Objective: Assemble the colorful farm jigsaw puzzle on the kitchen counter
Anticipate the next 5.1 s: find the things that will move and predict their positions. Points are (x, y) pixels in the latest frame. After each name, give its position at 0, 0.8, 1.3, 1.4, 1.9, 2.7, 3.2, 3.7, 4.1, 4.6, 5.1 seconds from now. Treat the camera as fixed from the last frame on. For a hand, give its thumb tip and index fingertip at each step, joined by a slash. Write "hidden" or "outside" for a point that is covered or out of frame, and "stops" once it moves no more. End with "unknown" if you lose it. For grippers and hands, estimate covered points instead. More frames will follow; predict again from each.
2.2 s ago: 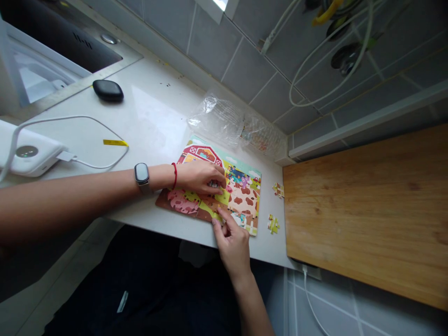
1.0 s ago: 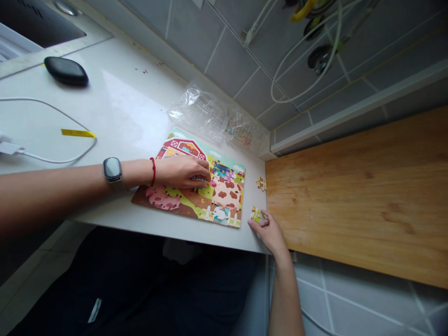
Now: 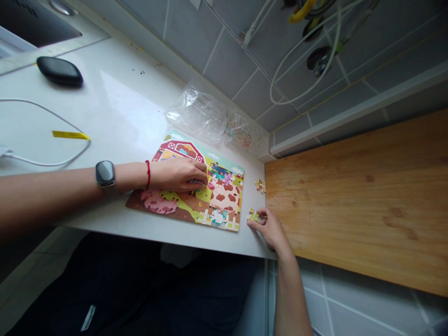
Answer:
yellow-green jigsaw piece: (253, 216) (217, 168) (213, 165) (215, 165) (215, 165) (216, 169) stops
jigsaw piece with white fence: (260, 186) (260, 186) (260, 186) (260, 186) (260, 186) (261, 182) (261, 184) (260, 184) (234, 208) (221, 220) (222, 218)
left hand: (204, 186)/(204, 188) (204, 179)/(211, 174) (203, 186)/(212, 176) (202, 187)/(213, 177) (203, 187)/(215, 176) (201, 187)/(211, 177) stops
right hand: (248, 220)/(256, 214) (226, 164)/(221, 163) (219, 163)/(216, 161) (220, 164)/(218, 159) (216, 167)/(217, 159) (261, 182)/(257, 174) (261, 190)/(258, 182) (259, 188)/(257, 182) (234, 213)/(231, 195) (223, 216)/(224, 209) (229, 213)/(231, 212)

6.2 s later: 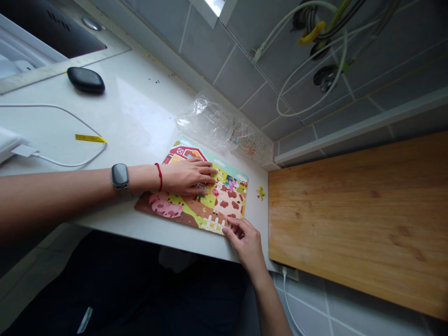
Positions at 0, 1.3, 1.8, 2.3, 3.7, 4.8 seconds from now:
small yellow-green jigsaw piece: (261, 193) (261, 195) (243, 186) (234, 182) (231, 181) hidden
left hand: (206, 193)/(215, 185) (206, 193)/(215, 185) (206, 193)/(215, 184) (207, 193)/(215, 185) (206, 193)/(215, 185) (207, 185)/(216, 168)
right hand: (225, 227)/(225, 221) (262, 191)/(265, 192) (247, 183)/(247, 180) (237, 176)/(231, 175) (231, 178)/(231, 172) (223, 180)/(231, 168)

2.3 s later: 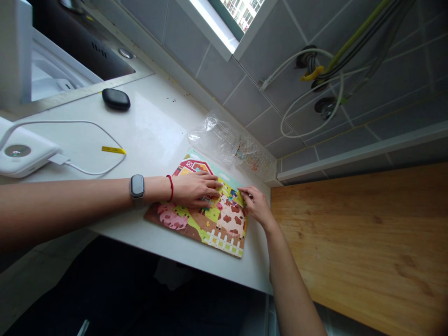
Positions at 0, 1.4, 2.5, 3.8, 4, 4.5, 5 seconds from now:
left hand: (212, 206)/(220, 198) (211, 207)/(219, 199) (212, 198)/(221, 181) (212, 197)/(222, 182) (212, 197)/(221, 182) (211, 195)/(220, 182) (209, 192)/(218, 181)
right hand: (241, 192)/(235, 190) (235, 192)/(235, 186) (227, 194)/(235, 183) (231, 195)/(236, 184) (233, 196)/(237, 185) (239, 198)/(238, 188) (239, 197)/(237, 188)

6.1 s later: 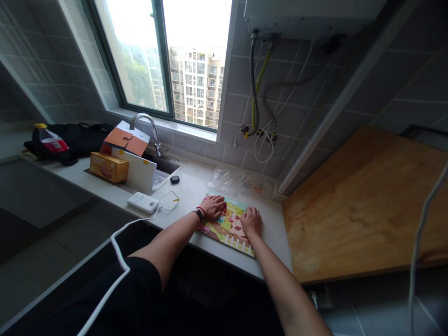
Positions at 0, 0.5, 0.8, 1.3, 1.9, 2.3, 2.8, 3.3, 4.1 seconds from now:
bunch of sky and barn jigsaw pieces: hidden hidden hidden hidden hidden (253, 211) (253, 209) (251, 200) (245, 204)
left hand: (221, 211)/(227, 204) (220, 210)/(225, 202) (216, 201)/(215, 192) (216, 201)/(212, 190) (214, 202)/(213, 191) (212, 199)/(212, 189) (210, 196)/(211, 189) (213, 198)/(212, 191) (219, 193)/(214, 195)
right hand: (246, 213)/(245, 210) (246, 213)/(245, 210) (246, 213)/(245, 210) (248, 213)/(250, 209) (248, 212)/(256, 209) (251, 213)/(254, 209) (253, 212)/(258, 207) (252, 200)/(259, 195) (248, 203)/(247, 202)

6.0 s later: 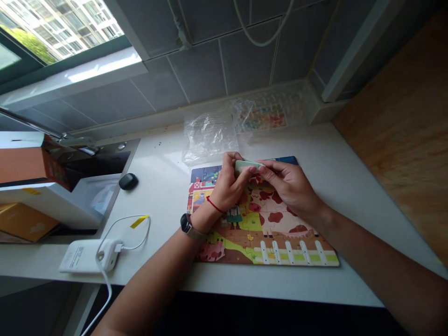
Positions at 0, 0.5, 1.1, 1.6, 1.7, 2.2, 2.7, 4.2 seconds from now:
bunch of sky and barn jigsaw pieces: (249, 168) (271, 161) (277, 155) (277, 155) (274, 157) (264, 166) (260, 169) (254, 163)
left hand: (255, 166)/(243, 163) (242, 184)/(237, 160) (249, 194)/(249, 167) (249, 194)/(251, 166) (247, 190)/(251, 166) (242, 175)/(249, 169) (229, 163)/(236, 161) (238, 168)/(238, 157)
right hand: (257, 167)/(250, 168) (274, 158)/(274, 156) (285, 155)/(290, 148) (284, 153)/(287, 148) (282, 155)/(283, 148) (267, 165)/(271, 157) (262, 170)/(264, 159) (264, 165)/(269, 151)

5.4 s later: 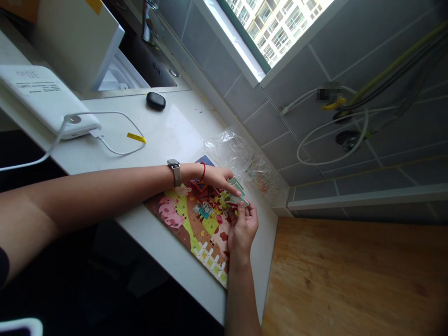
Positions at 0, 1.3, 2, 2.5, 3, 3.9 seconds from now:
bunch of sky and barn jigsaw pieces: (237, 194) (237, 195) (239, 197) (239, 198) (245, 199) (245, 202)
left hand: (240, 198)/(229, 192) (222, 201)/(235, 198) (222, 204)/(237, 195) (223, 204)/(235, 198) (232, 201)/(230, 202) (230, 195)/(236, 199)
right hand: (242, 201)/(244, 201) (243, 203)/(245, 201) (246, 203)/(248, 203) (247, 203)/(248, 204) (253, 205)/(256, 205) (252, 206)/(252, 199)

